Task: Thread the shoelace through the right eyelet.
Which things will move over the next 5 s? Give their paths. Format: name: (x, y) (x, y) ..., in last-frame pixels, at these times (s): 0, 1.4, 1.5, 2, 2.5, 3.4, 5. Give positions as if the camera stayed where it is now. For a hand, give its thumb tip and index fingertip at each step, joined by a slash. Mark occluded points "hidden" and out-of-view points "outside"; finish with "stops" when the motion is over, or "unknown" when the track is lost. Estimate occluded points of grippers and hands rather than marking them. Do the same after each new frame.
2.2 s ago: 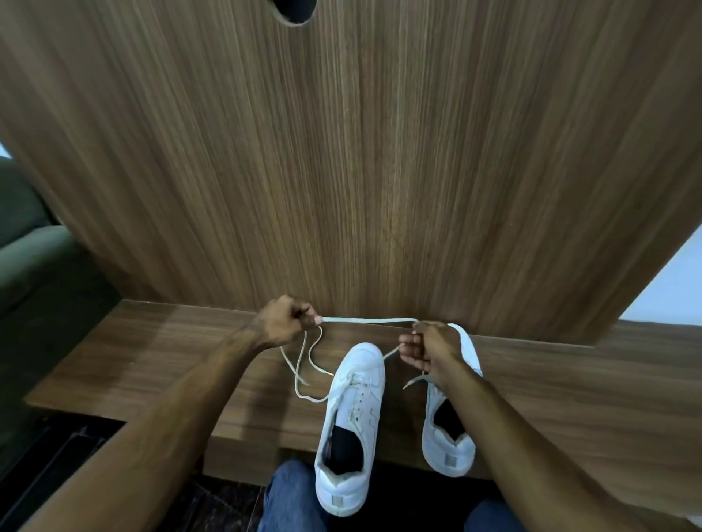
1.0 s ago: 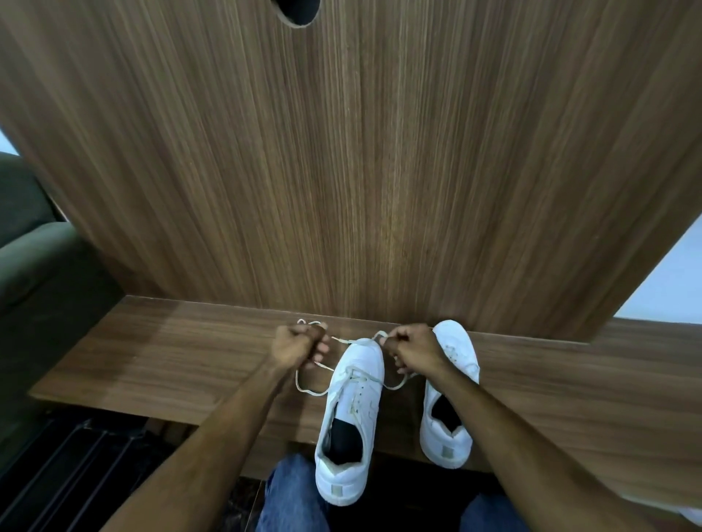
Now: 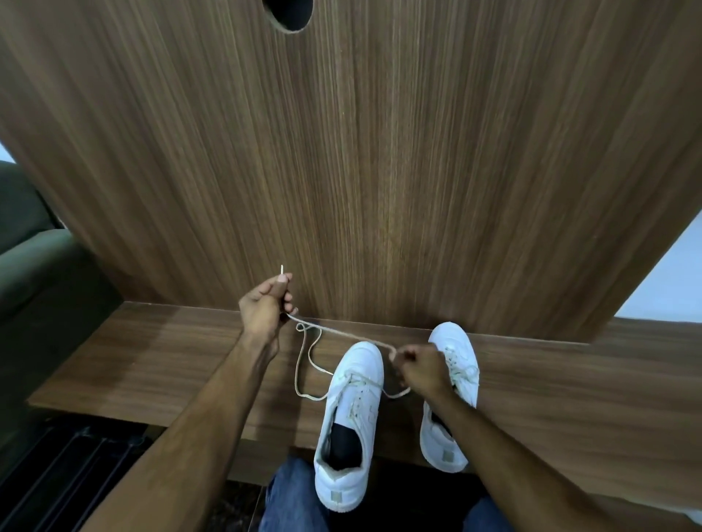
white shoelace: (338, 332) (360, 380) (361, 381) (359, 381) (364, 381) (354, 381) (364, 382)
left hand: (287, 279)/(294, 278) (358, 390)/(358, 392) (358, 389)/(356, 392) (355, 392)/(346, 379) (357, 389)/(341, 383) (345, 399)/(347, 401) (346, 400)/(343, 407)
right hand: (394, 357)/(387, 360) (374, 408)/(367, 410) (371, 405)/(365, 407) (389, 367)/(380, 369) (426, 318)/(415, 315) (367, 347)/(370, 346) (447, 306)/(440, 298)

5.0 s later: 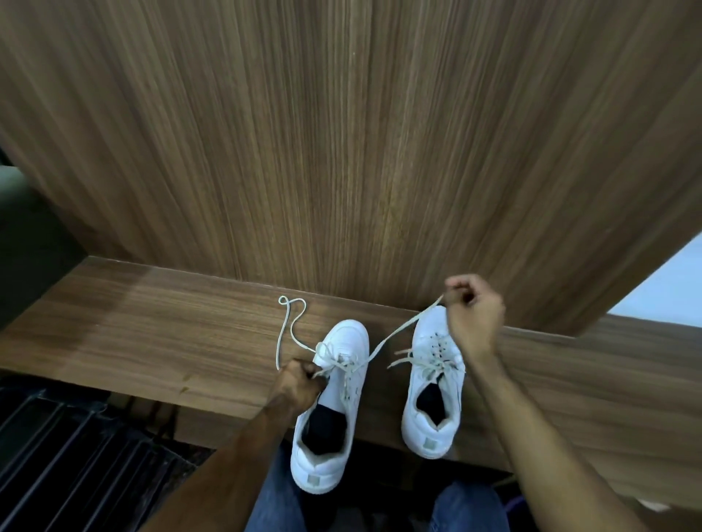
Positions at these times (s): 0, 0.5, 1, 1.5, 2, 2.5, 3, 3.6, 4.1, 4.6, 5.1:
white shoelace: (349, 364) (341, 363) (347, 364) (349, 365) (354, 362) (385, 332) (361, 334) (367, 341) (355, 362) (344, 362) (336, 367)
right hand: (447, 291)/(440, 283) (365, 371)/(362, 368) (402, 368)/(399, 350) (386, 378)/(381, 373) (391, 362)/(374, 357) (394, 303)/(386, 287) (439, 334)/(431, 325) (438, 340)/(428, 341) (361, 363)/(351, 365) (360, 364)/(353, 367) (350, 364)/(344, 367)

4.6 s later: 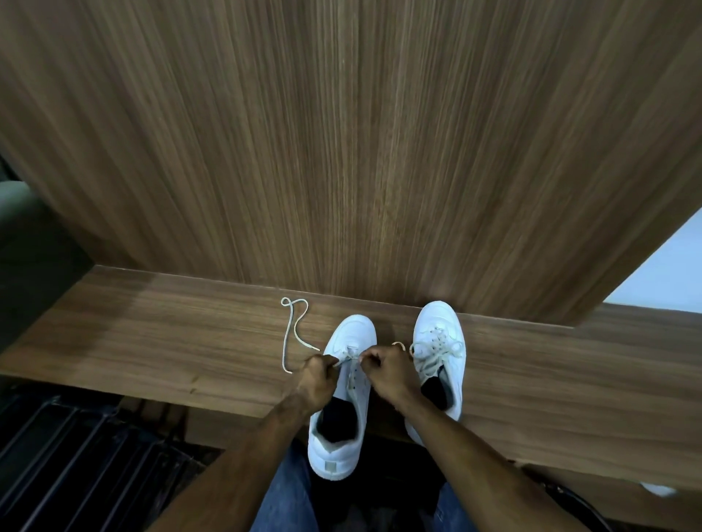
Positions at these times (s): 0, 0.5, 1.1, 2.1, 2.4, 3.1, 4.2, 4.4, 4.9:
white shoelace: (347, 359) (338, 363) (336, 369) (346, 365) (345, 363) (324, 361) (331, 362) (335, 363) (332, 341)
left hand: (341, 364)/(339, 372) (327, 373)/(332, 380) (332, 366)/(330, 366) (331, 361)/(330, 367) (321, 373)/(329, 375) (296, 362)/(308, 344) (312, 343)/(311, 342) (336, 363)/(332, 369) (317, 310)/(329, 311)
right hand: (362, 359)/(355, 363) (352, 360)/(347, 363) (348, 363)/(343, 365) (339, 398)/(353, 393) (339, 398)/(353, 396) (343, 398)/(358, 402) (342, 397)/(362, 401) (344, 397)/(364, 404) (345, 393)/(358, 401)

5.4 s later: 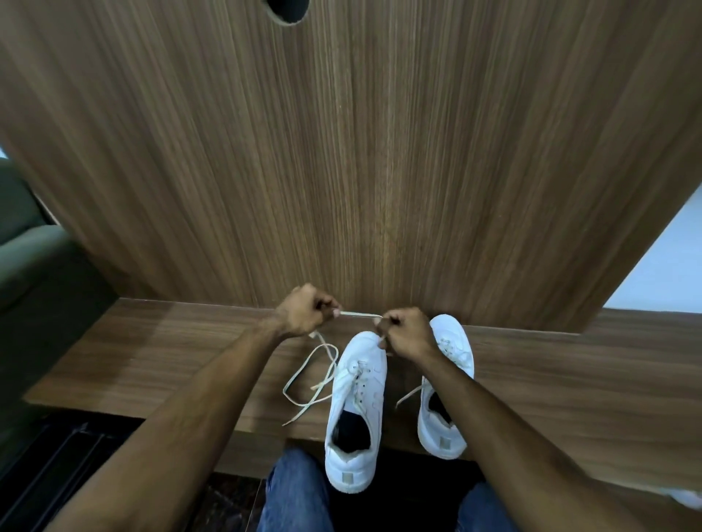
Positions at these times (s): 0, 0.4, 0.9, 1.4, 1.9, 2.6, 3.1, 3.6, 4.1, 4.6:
white shoelace: (351, 314) (345, 335) (359, 349) (337, 341) (360, 371) (368, 380) (369, 377) stops
left hand: (336, 311)/(339, 313) (324, 337)/(327, 344) (334, 352)/(332, 362) (309, 323)/(302, 320) (356, 360)/(355, 371) (361, 383)/(354, 383) (362, 380)/(362, 381) (354, 386)/(340, 369) (355, 384)/(346, 386) (353, 385)/(345, 385)
right hand: (375, 320)/(375, 332) (382, 342)/(382, 323) (412, 349)/(403, 354) (380, 370)/(385, 346) (365, 395)/(367, 387) (380, 396)/(372, 397) (376, 384)/(367, 384) (408, 342)/(400, 340) (390, 376)/(381, 362) (405, 323)/(395, 323)

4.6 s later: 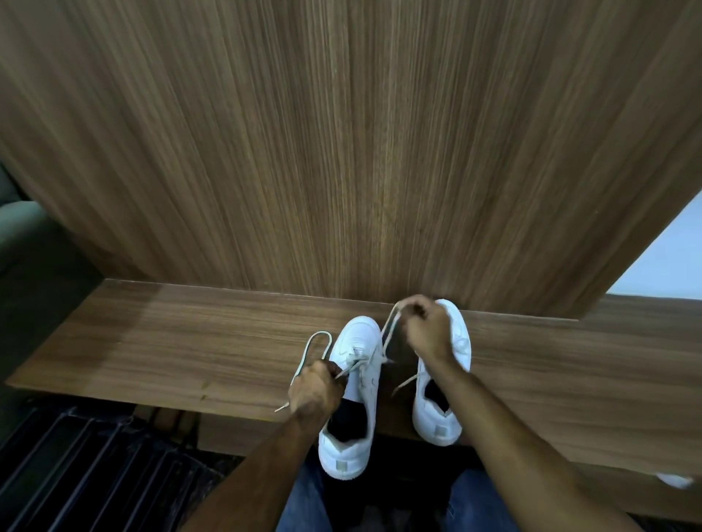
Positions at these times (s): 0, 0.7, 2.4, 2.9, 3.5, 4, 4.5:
white shoelace: (362, 360) (349, 367) (355, 362) (376, 337) (358, 351) (361, 357) (359, 371)
left hand: (347, 372)/(340, 371) (347, 372)/(336, 374) (331, 348)/(330, 351) (373, 343)/(382, 353) (337, 349)/(341, 360) (332, 364)/(332, 373) (349, 374)/(346, 384)
right hand: (402, 310)/(392, 310) (366, 376)/(364, 370) (391, 360)/(380, 362) (383, 311)/(375, 302) (381, 349)/(375, 329) (417, 348)/(416, 350) (384, 373)/(369, 369)

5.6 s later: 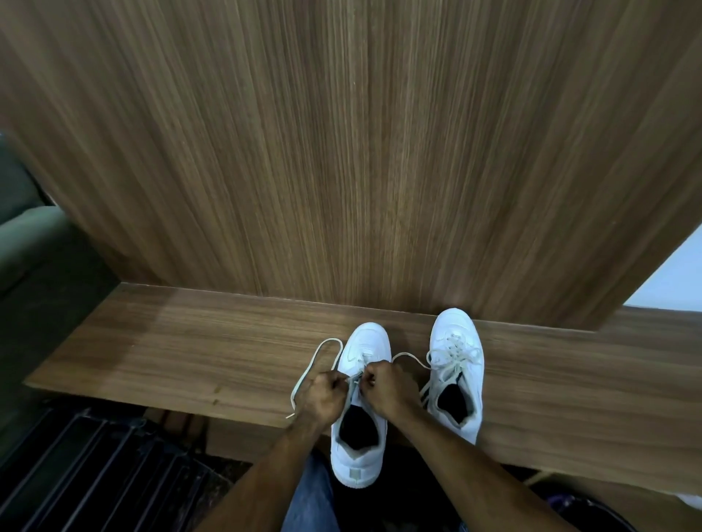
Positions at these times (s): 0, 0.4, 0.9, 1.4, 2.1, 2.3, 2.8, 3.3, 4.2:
white shoelace: (354, 377) (352, 381) (335, 350) (332, 374) (320, 356) (322, 355) (333, 358) (328, 366) (342, 350)
left hand: (342, 380)/(350, 389) (346, 381)/(350, 387) (287, 318)/(298, 313) (350, 377)/(346, 391) (276, 308)/(280, 315) (336, 368)/(335, 383) (317, 338)/(317, 337) (332, 381)/(310, 361) (345, 313)/(346, 318)
right hand: (366, 377)/(365, 381) (362, 375)/(357, 378) (361, 396)/(376, 397) (363, 398)/(376, 402) (363, 400)/(371, 396) (363, 400)/(370, 397) (365, 400)/(373, 397) (362, 402)/(370, 397) (374, 316)/(367, 324)

